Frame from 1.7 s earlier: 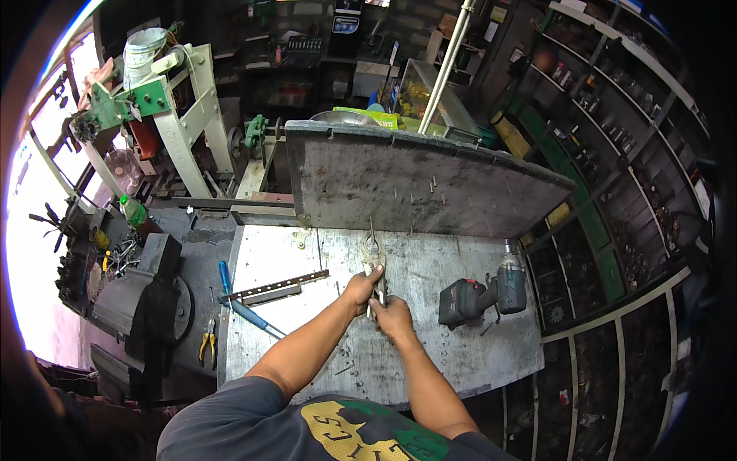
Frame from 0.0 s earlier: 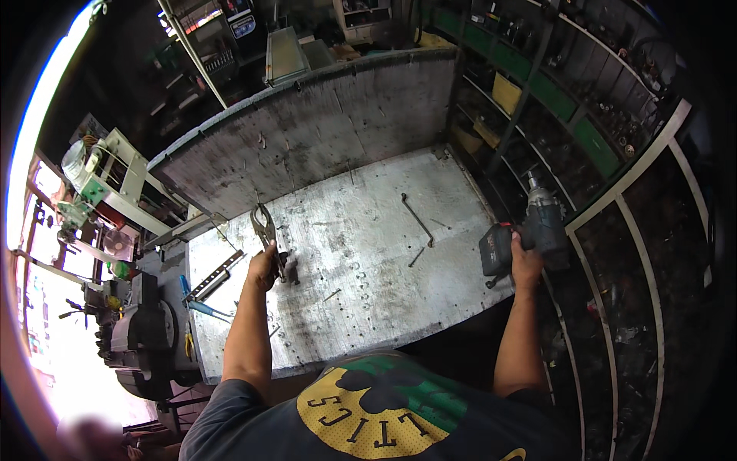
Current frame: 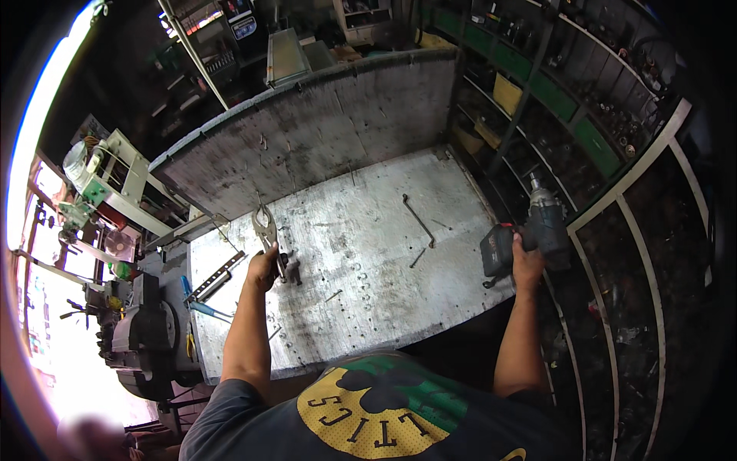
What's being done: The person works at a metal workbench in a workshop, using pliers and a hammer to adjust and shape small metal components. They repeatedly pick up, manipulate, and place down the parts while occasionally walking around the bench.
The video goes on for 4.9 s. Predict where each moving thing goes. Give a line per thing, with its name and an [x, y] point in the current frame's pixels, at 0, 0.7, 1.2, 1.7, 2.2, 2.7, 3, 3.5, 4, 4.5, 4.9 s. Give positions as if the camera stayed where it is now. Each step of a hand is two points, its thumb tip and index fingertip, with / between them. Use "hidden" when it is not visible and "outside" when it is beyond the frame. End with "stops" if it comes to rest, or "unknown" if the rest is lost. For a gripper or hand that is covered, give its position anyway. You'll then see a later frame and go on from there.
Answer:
silver locking pliers: [272, 243] [280, 247] [314, 277] [323, 283] [302, 297] [301, 278] [285, 274] [319, 300] [293, 293] [265, 219] [257, 202]
left hand: [275, 242]/[282, 250] [278, 244]/[292, 249] [325, 303]/[324, 297] [322, 301]/[336, 311] [318, 309]/[331, 320] [315, 315]/[314, 332] [287, 282]/[306, 269] [322, 313]/[333, 310] [296, 297]/[308, 291] [265, 216]/[278, 210] [256, 199]/[269, 195]
right hand: [517, 234]/[531, 225] [496, 285]/[530, 281] [314, 324]/[321, 300] [321, 309]/[322, 306] [321, 319]/[316, 311] [332, 304]/[325, 296] [321, 314]/[316, 290] [325, 341]/[321, 339] [295, 333]/[291, 337] [268, 262]/[253, 253] [260, 240]/[246, 232]

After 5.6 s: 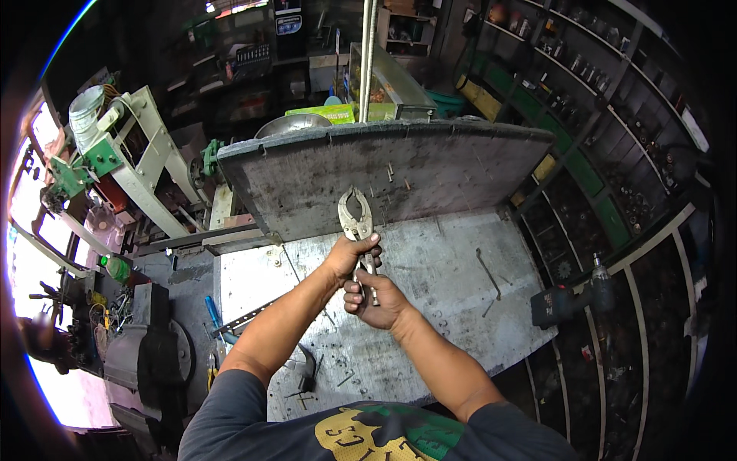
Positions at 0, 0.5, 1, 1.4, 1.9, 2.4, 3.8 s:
silver locking pliers: [360, 237] [364, 233] [370, 237] [361, 238] [361, 240] [368, 271] [356, 287]
left hand: [377, 233]/[375, 242] [373, 243]/[364, 236] [365, 241]/[380, 234] [366, 241]/[378, 236] [362, 249]/[369, 257] [362, 288]/[376, 288] [366, 312]/[378, 296]
right hand: [359, 267]/[354, 276] [356, 283]/[373, 273] [387, 253]/[358, 281] [370, 283]/[355, 289] [363, 289]/[365, 289] [391, 315]/[390, 292] [411, 322]/[405, 338]

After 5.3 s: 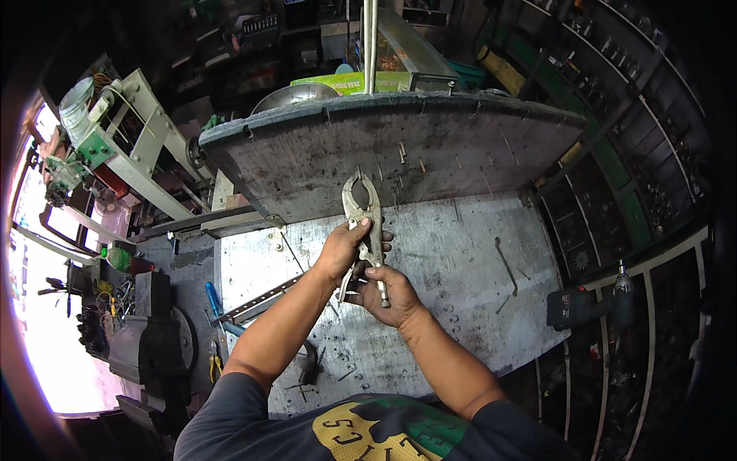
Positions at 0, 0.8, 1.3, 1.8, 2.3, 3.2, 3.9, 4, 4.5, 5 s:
silver locking pliers: [367, 228] [367, 225] [368, 224] [371, 224] [369, 229] [368, 234] [375, 227] [377, 228] [362, 255] [372, 237]
left hand: [365, 218]/[377, 225] [364, 215]/[376, 221] [370, 212]/[384, 221] [386, 250]/[398, 248] [389, 246]/[387, 261] [382, 242]/[391, 265] [364, 220]/[388, 234] [369, 218]/[396, 227] [350, 247]/[389, 236] [376, 229]/[372, 219]
right hand: [371, 270]/[358, 266] [369, 266]/[355, 261] [386, 273]/[345, 285] [401, 274]/[342, 288] [375, 288]/[351, 292] [374, 292]/[360, 306] [368, 277]/[370, 289] [376, 269]/[373, 285] [346, 304]/[349, 307] [376, 301]/[361, 288]

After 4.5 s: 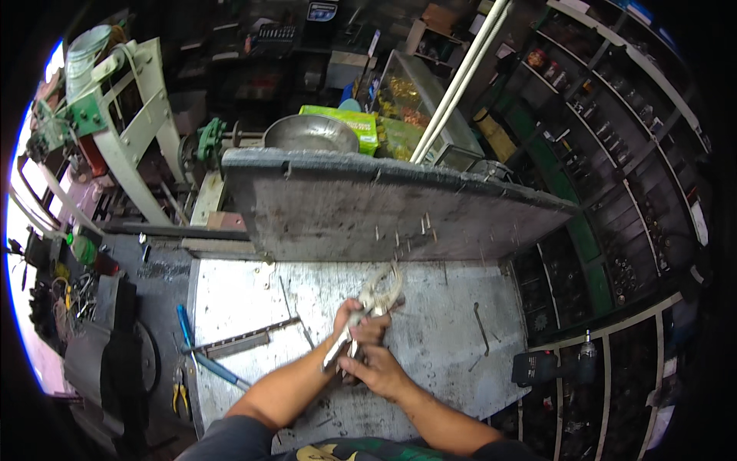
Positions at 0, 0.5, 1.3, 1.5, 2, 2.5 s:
silver locking pliers: [366, 315] [376, 297] [364, 332] [365, 350] [378, 335] [405, 292]
left hand: [356, 305]/[396, 300] [383, 290]/[376, 278] [368, 347]/[358, 331] [366, 376]/[363, 375] [369, 374]/[367, 389] [401, 315]/[403, 305]
right hand: [347, 361]/[344, 361] [373, 359]/[357, 344] [363, 379]/[360, 378] [369, 381]/[367, 381] [384, 370]/[386, 375] [395, 353]/[387, 333]

